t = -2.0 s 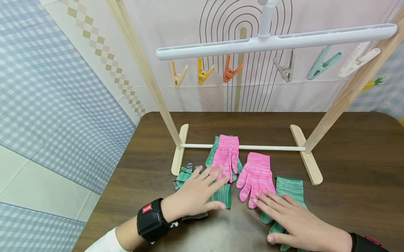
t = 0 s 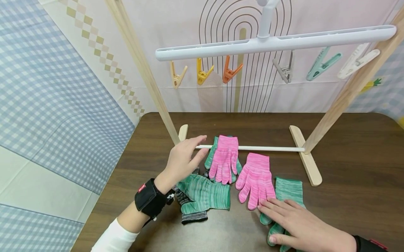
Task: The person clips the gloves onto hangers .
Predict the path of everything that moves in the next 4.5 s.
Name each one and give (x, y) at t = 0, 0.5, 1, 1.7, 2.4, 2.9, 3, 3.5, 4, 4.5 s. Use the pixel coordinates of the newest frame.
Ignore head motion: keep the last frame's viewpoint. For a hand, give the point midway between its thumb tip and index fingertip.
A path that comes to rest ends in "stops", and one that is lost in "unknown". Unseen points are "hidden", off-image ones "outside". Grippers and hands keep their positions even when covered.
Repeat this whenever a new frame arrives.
left hand: (208, 143) (200, 131) (192, 119) (188, 109) (181, 93) (185, 85) (184, 84) (182, 77) (181, 72) (182, 73)

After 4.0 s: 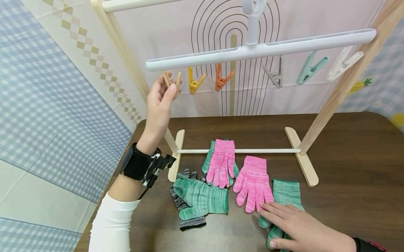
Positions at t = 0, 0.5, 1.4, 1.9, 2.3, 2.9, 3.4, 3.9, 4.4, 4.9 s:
white hanger with colored clips: (251, 50) (252, 49) (251, 49) (251, 49) (253, 49) (255, 47) (256, 46) (249, 43) stops
left hand: (174, 79) (176, 81) (176, 86) (172, 87) (176, 96) (186, 105) (191, 112) (192, 116) stops

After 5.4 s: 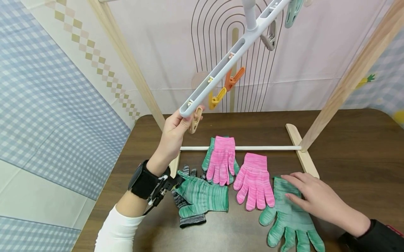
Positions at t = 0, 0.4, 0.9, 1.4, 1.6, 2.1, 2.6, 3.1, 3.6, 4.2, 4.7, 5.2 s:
green knit glove: (290, 214) (290, 214) (290, 214) (290, 214) (289, 214) (289, 214) (289, 215) (288, 215) (289, 213) (287, 206) (276, 194) (266, 191)
left hand: (195, 115) (196, 114) (195, 115) (195, 115) (196, 116) (197, 116) (197, 116) (197, 117) (198, 117) (200, 119) (204, 121) (209, 123)
right hand: (284, 186) (291, 186) (291, 189) (291, 189) (292, 190) (293, 192) (292, 193) (291, 188) (295, 186) (290, 179) (284, 176) (274, 176)

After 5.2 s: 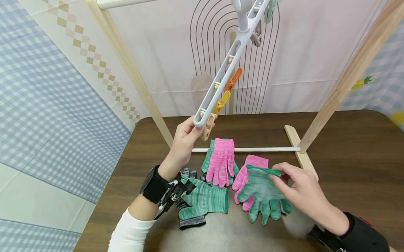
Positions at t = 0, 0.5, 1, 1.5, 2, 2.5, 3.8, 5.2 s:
green knit glove: (264, 190) (257, 185) (252, 181) (244, 175) (239, 168) (233, 167) (229, 167) (226, 163)
left hand: (208, 124) (211, 127) (214, 128) (216, 129) (219, 130) (221, 124) (226, 124) (224, 125)
right hand: (273, 176) (267, 170) (262, 164) (255, 158) (250, 154) (242, 153) (239, 150) (235, 153)

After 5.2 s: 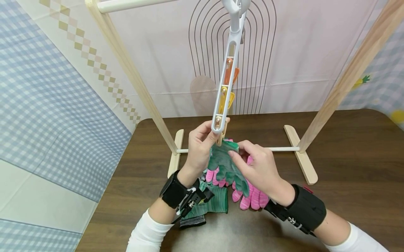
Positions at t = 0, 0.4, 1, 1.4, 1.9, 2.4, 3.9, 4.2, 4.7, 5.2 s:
white hanger with colored clips: (235, 39) (234, 38) (240, 39) (241, 41) (243, 41) (240, 43) (239, 48) (237, 49) stops
green knit glove: (225, 162) (222, 160) (215, 157) (207, 156) (203, 156) (199, 155) (190, 152) (184, 151) (181, 151) (188, 151)
left hand: (223, 125) (220, 126) (207, 127) (200, 124) (197, 124) (191, 123) (177, 124) (173, 123) (169, 122) (166, 128)
right hand: (234, 153) (233, 158) (242, 170) (246, 175) (248, 183) (249, 192) (250, 195) stops

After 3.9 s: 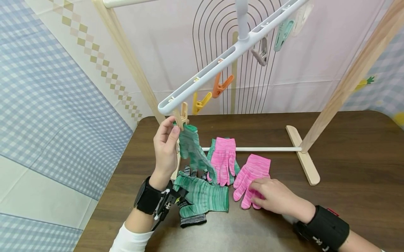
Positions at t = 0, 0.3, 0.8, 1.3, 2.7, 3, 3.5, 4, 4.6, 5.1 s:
green knit glove: (193, 150) (186, 148) (184, 148) (190, 149) stops
left hand: (179, 122) (175, 120) (172, 120) (168, 126) (200, 165) (214, 174) (229, 172) (224, 155) (208, 133) (202, 118)

